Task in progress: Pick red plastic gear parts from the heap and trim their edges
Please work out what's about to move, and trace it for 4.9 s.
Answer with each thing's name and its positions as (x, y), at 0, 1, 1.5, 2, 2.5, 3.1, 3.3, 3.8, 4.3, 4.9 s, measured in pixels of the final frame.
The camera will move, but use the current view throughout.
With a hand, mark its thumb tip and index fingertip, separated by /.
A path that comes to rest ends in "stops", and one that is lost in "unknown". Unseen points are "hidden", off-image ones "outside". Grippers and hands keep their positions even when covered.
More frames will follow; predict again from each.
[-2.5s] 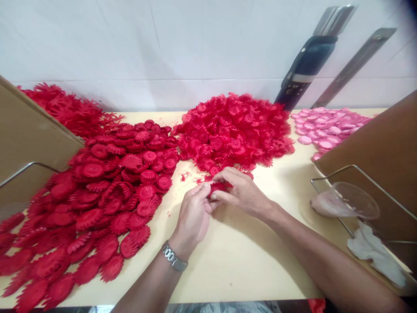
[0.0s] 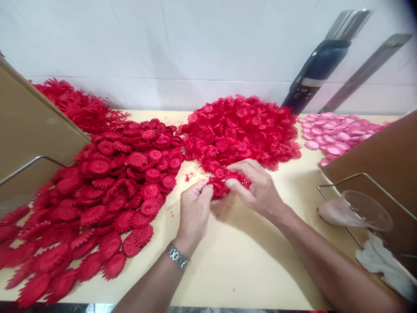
left hand: (217, 187)/(218, 193) (220, 186)/(224, 192) (218, 184)/(223, 187) (221, 186)/(228, 185) (217, 184)/(222, 191) (222, 188)/(229, 189) (220, 188)/(227, 187) (214, 185)/(219, 195) (214, 186)/(220, 189) (217, 186)/(223, 191)
right hand: (227, 181)/(228, 174) (232, 178)/(228, 186) (223, 184)/(223, 174) (225, 184)/(217, 186) (233, 176)/(228, 168) (222, 186)/(220, 189) (224, 186)/(220, 189) (219, 189)/(223, 187) (225, 185)/(224, 192) (224, 185)/(220, 189)

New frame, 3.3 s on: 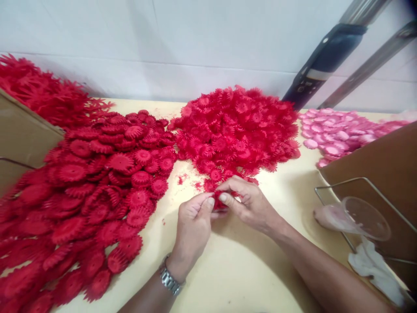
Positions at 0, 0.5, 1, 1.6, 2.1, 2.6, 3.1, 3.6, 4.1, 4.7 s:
stack of red gear-shaped pieces: (218, 202) (215, 196) (214, 201) (218, 200) (209, 195) (205, 208) (208, 213) (201, 201) stops
left hand: (217, 197)/(224, 194) (211, 194)/(215, 205) (210, 194)/(216, 197) (213, 195)/(219, 199) (207, 191)/(210, 190) (210, 190)/(209, 199) (217, 198)/(216, 196) (214, 197)/(208, 202) (216, 197)/(213, 195) (219, 198)/(210, 203)
right hand: (222, 195)/(217, 198) (215, 198)/(220, 195) (222, 193)/(221, 201) (221, 194)/(216, 197) (226, 189)/(223, 176) (228, 186)/(225, 190) (224, 191)/(228, 203) (240, 174)/(232, 170) (221, 195)/(222, 196) (228, 185)/(236, 202)

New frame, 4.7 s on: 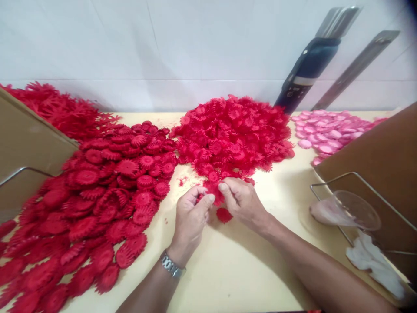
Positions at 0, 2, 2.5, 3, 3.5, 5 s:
stack of red gear-shaped pieces: (201, 198) (198, 208) (171, 201) (186, 201) (198, 204) (207, 209)
red gear-shaped piece: (224, 215) (224, 215) (197, 208) (203, 190) hidden hidden
left hand: (215, 195)/(208, 200) (197, 179)/(198, 176) (176, 197)/(173, 195) (195, 196)/(190, 192) (202, 196)/(200, 206) (205, 190)/(204, 212)
right hand: (223, 184)/(232, 199) (219, 218)/(217, 216) (205, 205)/(204, 201) (208, 183)/(205, 184) (214, 192)/(209, 197) (210, 200)/(210, 199)

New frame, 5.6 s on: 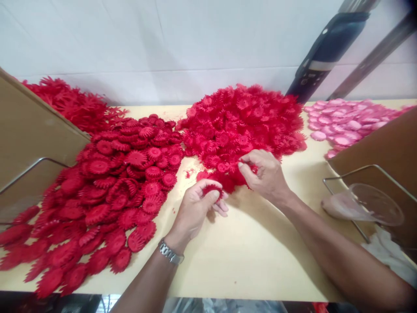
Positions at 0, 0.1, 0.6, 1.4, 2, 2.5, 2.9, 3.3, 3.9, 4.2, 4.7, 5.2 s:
left hand: (223, 192)/(222, 192) (221, 190)/(219, 189) (218, 188)/(212, 200) (216, 185)/(216, 195) (213, 191)/(208, 176) (213, 188)/(213, 186) (214, 189)/(214, 186) (213, 188)/(213, 176) (211, 192)/(211, 181) (209, 189)/(206, 179) (206, 185)/(204, 178) (217, 191)/(216, 183)
right hand: (241, 164)/(240, 167) (240, 164)/(236, 161) (227, 180)/(221, 184) (216, 191)/(221, 192) (212, 193)/(212, 188) (217, 189)/(215, 194) (214, 193)/(224, 196) (213, 196)/(233, 197) (216, 192)/(224, 192) (226, 181)/(231, 188) (230, 174)/(229, 161) (219, 185)/(219, 190)

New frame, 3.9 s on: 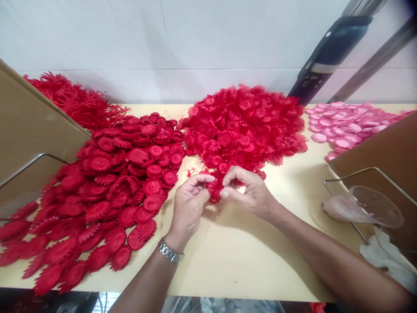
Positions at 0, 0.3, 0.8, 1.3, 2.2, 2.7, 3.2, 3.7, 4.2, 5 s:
left hand: (213, 191)/(214, 180) (211, 188)/(209, 178) (208, 183)/(206, 177) (220, 191)/(218, 182) (227, 191)/(220, 191) (217, 186)/(217, 188) (214, 182)/(210, 198) (223, 190)/(223, 194) (219, 186)/(219, 190) (217, 183)/(210, 199)
right hand: (218, 191)/(227, 191) (228, 180)/(233, 188) (233, 173)/(232, 160) (222, 185)/(221, 190) (224, 178)/(236, 195) (241, 162)/(235, 163) (218, 190)/(219, 190) (230, 178)/(235, 191) (236, 166)/(243, 174) (216, 193)/(219, 195)

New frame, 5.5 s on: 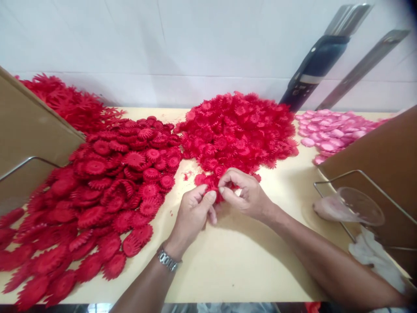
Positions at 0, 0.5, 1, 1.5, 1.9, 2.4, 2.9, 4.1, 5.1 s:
stack of red gear-shaped pieces: (214, 195) (216, 197) (213, 195) (209, 195) (210, 198) (214, 195) (212, 196) (202, 185) (217, 196)
left hand: (216, 190)/(215, 201) (220, 193)/(217, 205) (215, 192)/(217, 200) (210, 186)/(211, 196) (211, 187)/(204, 203) (213, 190)/(211, 207) (205, 188)/(209, 203) (201, 187)/(203, 192) (219, 197)/(221, 202)
right hand: (223, 189)/(222, 193) (223, 188)/(223, 194) (237, 167)/(236, 171) (232, 171)/(228, 173) (232, 175)/(228, 178) (218, 190)/(221, 196) (232, 178)/(234, 182) (226, 177)/(231, 185) (220, 193)/(229, 202)

